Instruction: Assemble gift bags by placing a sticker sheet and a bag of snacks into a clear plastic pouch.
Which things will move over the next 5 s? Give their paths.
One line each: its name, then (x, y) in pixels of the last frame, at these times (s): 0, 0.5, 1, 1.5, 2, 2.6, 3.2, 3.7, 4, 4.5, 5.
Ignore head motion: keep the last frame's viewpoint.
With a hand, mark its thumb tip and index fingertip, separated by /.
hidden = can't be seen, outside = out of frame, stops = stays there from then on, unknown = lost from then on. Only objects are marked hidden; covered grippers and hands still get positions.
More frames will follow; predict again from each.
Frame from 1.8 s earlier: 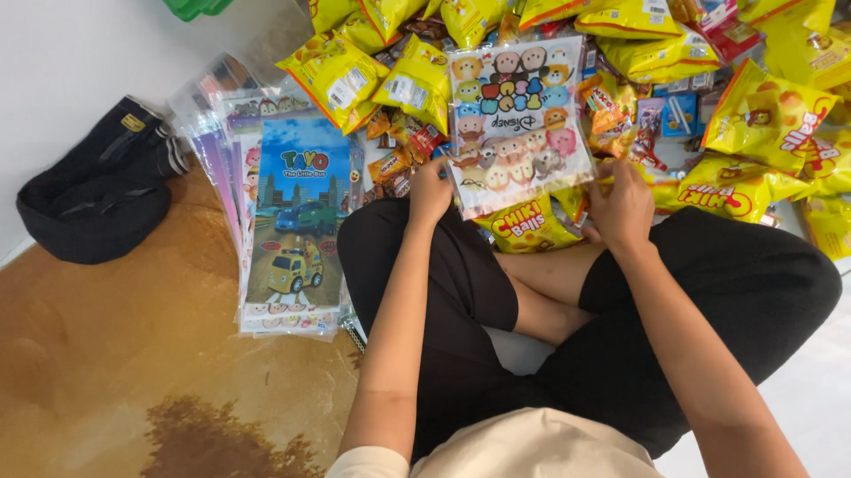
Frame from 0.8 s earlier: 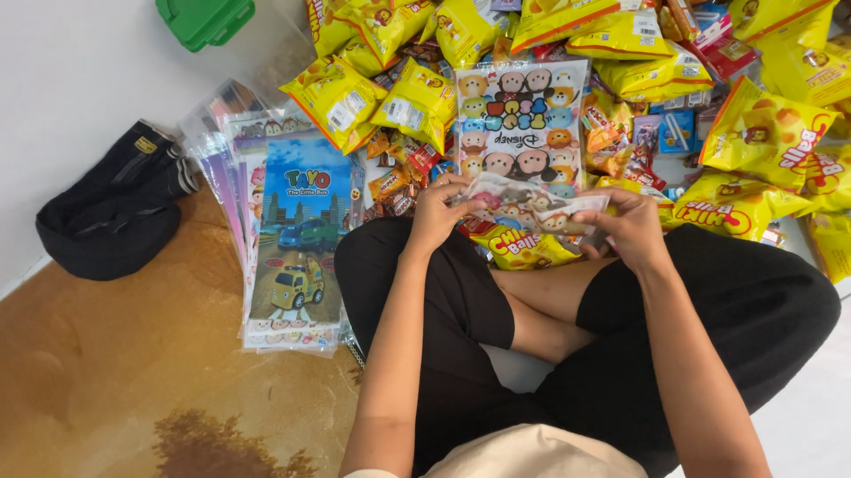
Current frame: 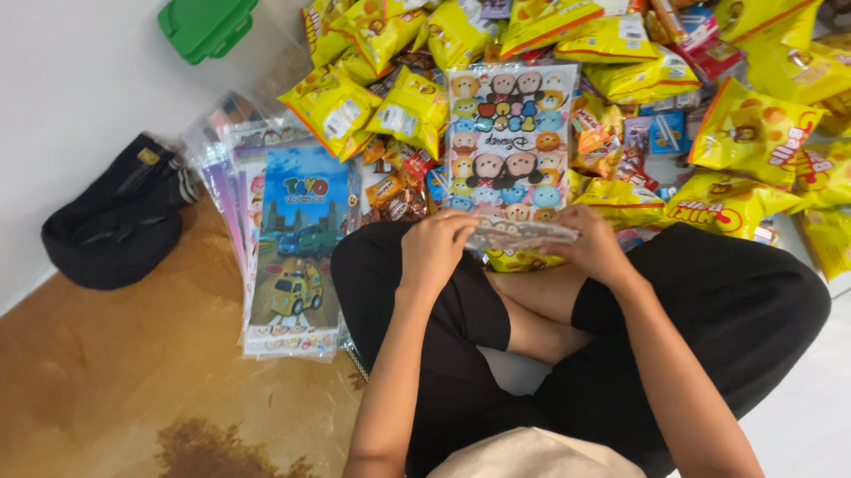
Disney Tsum Tsum plastic pouch: (511, 153) (500, 141) (499, 137) (500, 134) (490, 142) (448, 117) (433, 103) stops
blue and pink milk carton: hidden hidden hidden (635, 92) (515, 200) (476, 177) (469, 171) (468, 174) (469, 176) stops
orange wafer bar: hidden hidden (597, 112) (597, 112) (597, 112) (597, 112) (594, 116) (537, 159) (467, 174) hidden hidden
left hand: (471, 232)/(479, 229) (452, 214)/(464, 193) (451, 209)/(459, 181) (454, 204)/(463, 174) (473, 222)/(485, 178) (445, 204)/(450, 159) (449, 200)/(450, 154) stops
right hand: (542, 249)/(549, 229) (551, 198)/(533, 185) (571, 137)/(561, 124) (621, 116)/(658, 98) (531, 223)/(534, 185) (495, 174)/(482, 160) (548, 152)/(553, 125) (557, 159)/(564, 158) (471, 186)/(477, 183) (460, 188)/(463, 187) (509, 175)/(501, 161)

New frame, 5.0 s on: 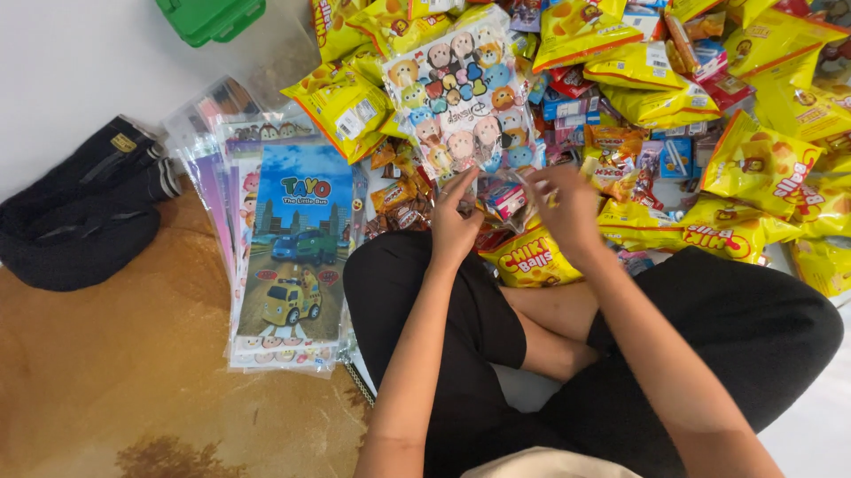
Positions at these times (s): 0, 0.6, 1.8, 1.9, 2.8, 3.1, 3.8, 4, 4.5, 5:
purple and red snack packet: (648, 173) (648, 173) (648, 173) (648, 173) (647, 172) (662, 157) (502, 194) stops
thin brown snack stick: hidden hidden hidden hidden hidden hidden (646, 169) (646, 165) (645, 158) (555, 154)
right hand: (535, 194)/(530, 180) (558, 170)/(547, 159) (512, 182)/(497, 173) (512, 180)/(496, 170) (643, 196)/(649, 186) (650, 168)/(666, 169) (566, 175)/(549, 154) (626, 162)/(626, 144) (612, 185)/(626, 168) (569, 161)/(571, 135)

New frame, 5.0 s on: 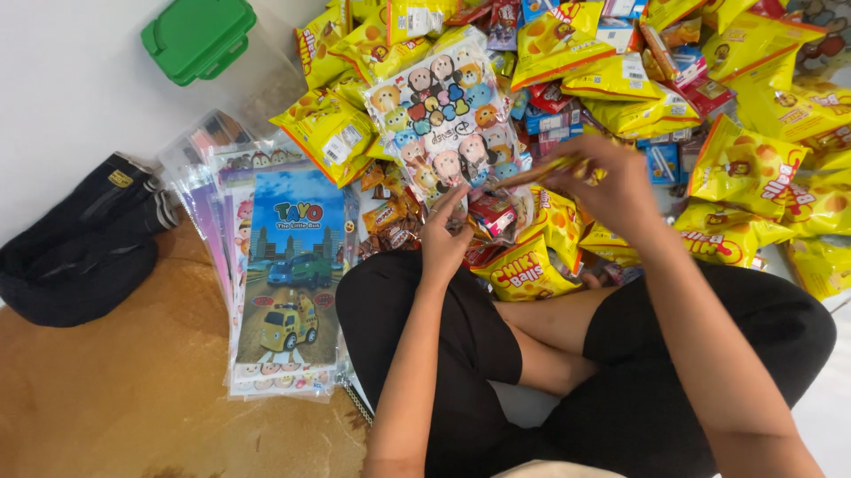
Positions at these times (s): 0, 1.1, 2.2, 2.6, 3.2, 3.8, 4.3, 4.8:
Disney Tsum Tsum plastic pouch: (447, 133) (447, 134) (448, 133) (447, 134) (458, 132) (488, 161) (496, 213) (507, 212)
yellow Chiki Balls bag: (560, 226) (549, 226) (557, 314) (583, 229) (580, 252) stops
yellow Chiki Balls bag: (524, 271) (524, 271) (492, 297) (503, 297) stops
left hand: (466, 226)/(467, 186) (465, 228)/(467, 187) (463, 229)/(466, 186) (462, 229)/(465, 188) (463, 228)/(466, 187) (443, 210)/(477, 163) (432, 216)/(464, 169) (439, 220)/(464, 165)
right hand: (550, 178)/(549, 154) (540, 232)/(548, 199) (561, 322)/(544, 289) (572, 242)/(593, 202) (529, 206)/(535, 193) (584, 182)/(582, 183) (583, 175)/(582, 181) (562, 185)/(569, 161)

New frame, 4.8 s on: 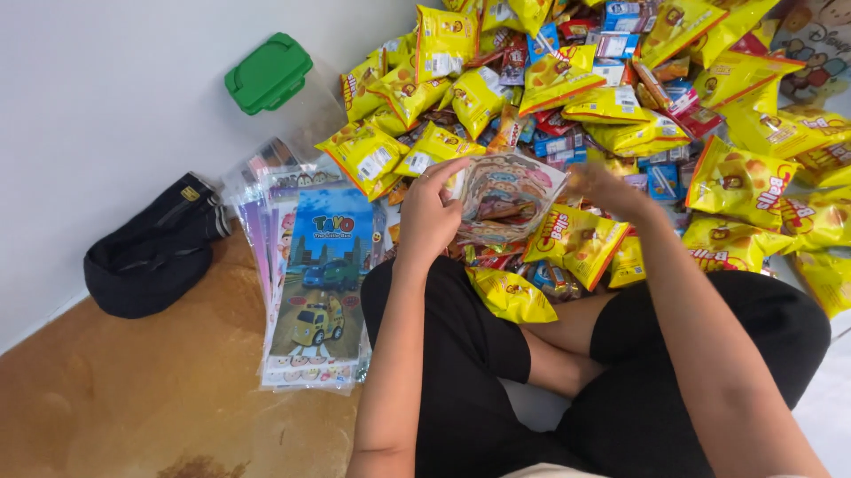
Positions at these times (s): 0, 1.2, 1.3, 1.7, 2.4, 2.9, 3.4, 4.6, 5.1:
Disney Tsum Tsum plastic pouch: (505, 199) (498, 222) (500, 207) (501, 217) (501, 223) (501, 216) (505, 199) hidden outside
yellow Chiki Balls bag: (578, 243) (534, 110) (509, 115) (531, 152) (540, 143) (512, 174) (495, 186) hidden hidden
left hand: (450, 206)/(470, 161) (457, 200)/(455, 159) (458, 200)/(452, 161) (466, 187)/(459, 183) (476, 181)/(460, 212) (447, 199)/(468, 170) (436, 196)/(430, 158) unknown
right hand: (561, 189)/(569, 172) (568, 98)/(583, 70) (544, 108)/(570, 75) (560, 151)/(584, 124) (563, 88)/(572, 106) (507, 151)/(515, 143) (544, 203)/(554, 116) unknown

